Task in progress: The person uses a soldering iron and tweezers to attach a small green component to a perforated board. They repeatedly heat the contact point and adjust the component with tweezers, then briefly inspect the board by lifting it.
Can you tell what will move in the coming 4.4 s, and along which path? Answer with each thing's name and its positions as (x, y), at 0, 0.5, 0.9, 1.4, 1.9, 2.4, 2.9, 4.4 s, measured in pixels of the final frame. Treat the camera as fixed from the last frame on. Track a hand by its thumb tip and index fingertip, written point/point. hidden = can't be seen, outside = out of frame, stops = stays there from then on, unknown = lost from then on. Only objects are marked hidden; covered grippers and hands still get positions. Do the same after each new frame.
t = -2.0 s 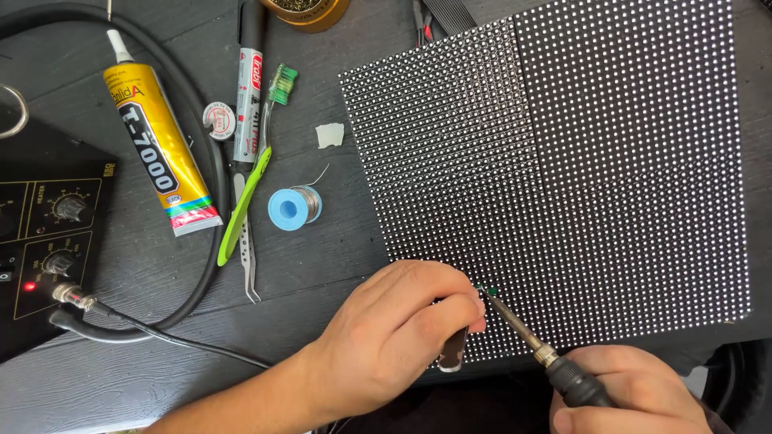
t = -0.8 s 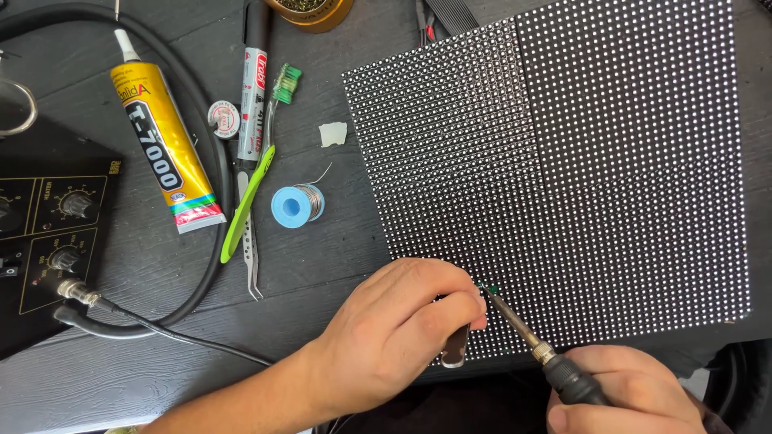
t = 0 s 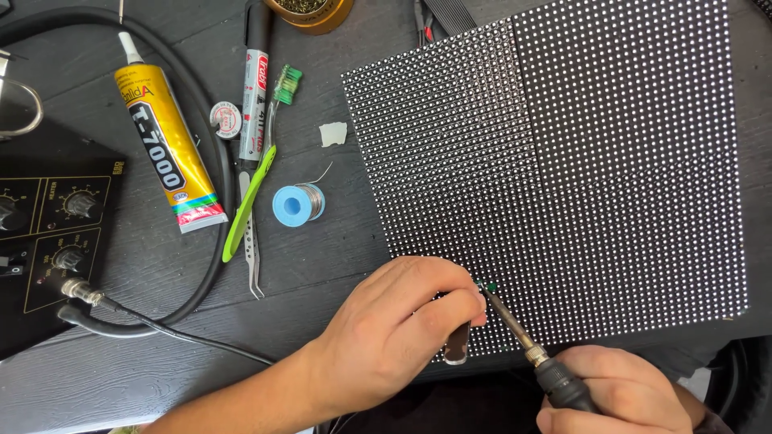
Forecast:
soldering iron with black handle: (557, 380) (556, 381) (559, 384) (586, 409) outside outside outside (481, 394)
black curved tweezers: (460, 333) (461, 335) (463, 338) (394, 323) outside outside outside (534, 325)
left hand: (459, 306)/(478, 309) (462, 312)/(481, 310) (463, 313)/(483, 313) (446, 334)/(443, 312) outside outside outside (417, 405)/(418, 426)
right hand: (542, 405)/(541, 415) (541, 406)/(539, 419) (544, 407)/(542, 423) outside outside outside (607, 430)/(640, 388) (493, 317)/(472, 299)

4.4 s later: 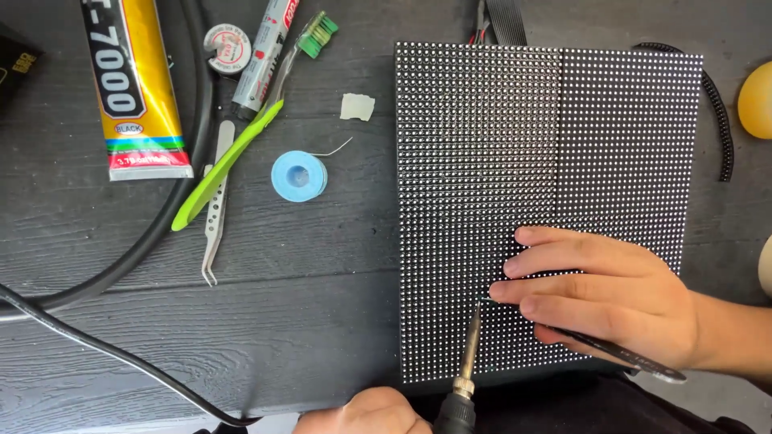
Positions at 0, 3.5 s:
soldering iron with black handle: (456, 415) (478, 410)
left hand: (383, 427)/outside outside

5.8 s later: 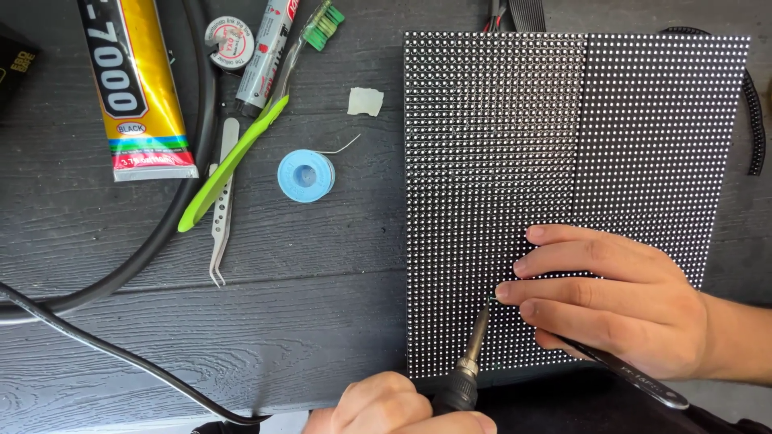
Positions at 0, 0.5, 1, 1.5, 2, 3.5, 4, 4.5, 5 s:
soldering iron with black handle: (457, 393) (439, 409) (422, 425) outside outside (339, 418) (358, 406) outside outside
black curved tweezers: (601, 357) (601, 357) (611, 323) (635, 345) (633, 354) (718, 319) (712, 342) (627, 340) (657, 281)
right hand: (541, 343)/(526, 310) (538, 340)/(526, 310) (568, 336)/(542, 304) (580, 348)/(567, 320) (579, 351)/(568, 327) (659, 328)/(635, 297) (659, 327)/(632, 317) (589, 346)/(582, 326) (681, 302)/(614, 250)

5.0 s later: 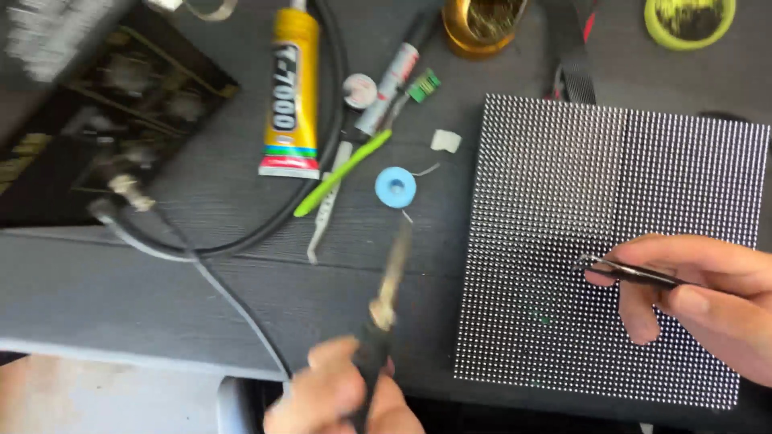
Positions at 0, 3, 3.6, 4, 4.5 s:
black curved tweezers: (657, 278) (606, 318) (608, 288) (597, 286) (606, 278)
left hand: (346, 392)/(363, 407) (330, 361)/(296, 350) (475, 346)/(485, 332) stops
right hand: (677, 297)/(623, 252) (592, 328)/(571, 318) (592, 284)/(568, 290) (594, 278)/(563, 294) (601, 277)/(577, 281)

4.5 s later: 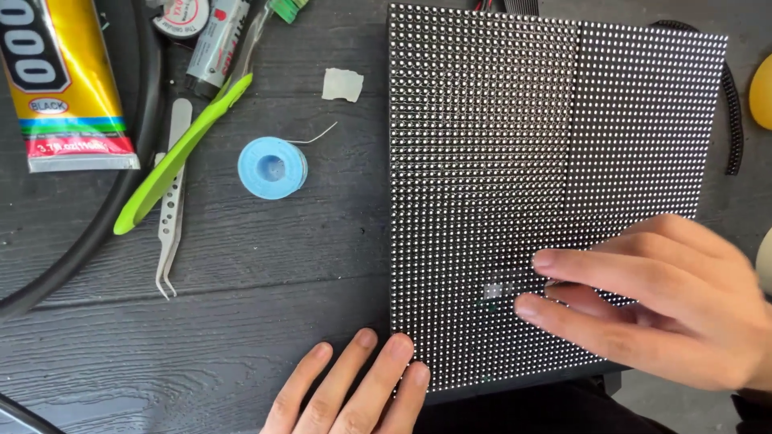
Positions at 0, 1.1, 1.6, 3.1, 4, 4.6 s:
black curved tweezers: (561, 285) (545, 304) (543, 303) (556, 332) (545, 324) (544, 329)
right hand: (553, 281)/(526, 294) (542, 306)/(507, 309) (547, 300)/(501, 306) (538, 333)/(508, 328) (546, 339)/(516, 320) (541, 337)/(512, 319)

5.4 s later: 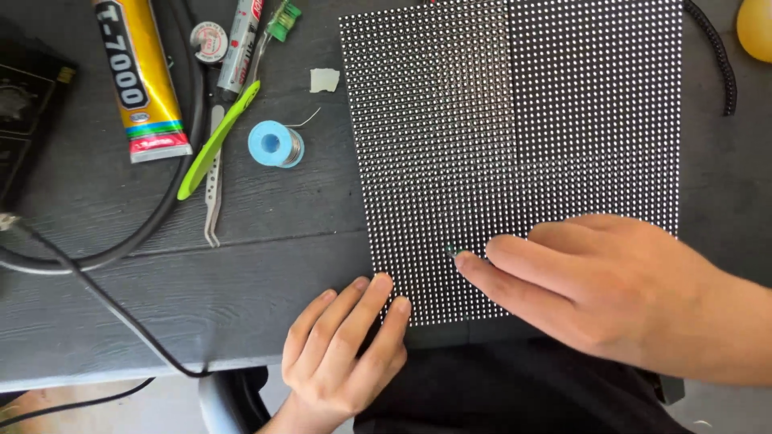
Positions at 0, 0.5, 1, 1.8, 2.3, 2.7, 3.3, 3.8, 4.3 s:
black curved tweezers: (485, 262) (490, 258) (497, 253) (515, 250) (505, 250) (512, 249) (597, 255) (691, 263) (760, 174)
left hand: (375, 321)/(406, 305) (386, 334)/(409, 326) (373, 332)/(399, 319) (377, 330)/(399, 303) (374, 328)/(399, 300) (382, 317)/(399, 298) (382, 353)/(394, 318) (382, 363)/(393, 326) (398, 349)/(395, 318)
right hand: (498, 281)/(473, 257) (517, 287)/(483, 270) (553, 254)/(512, 247) (515, 256)/(476, 253) (504, 259)/(467, 251) (501, 252)/(465, 245) (515, 255)/(486, 245) (654, 256)/(631, 226) (719, 157)/(736, 127)

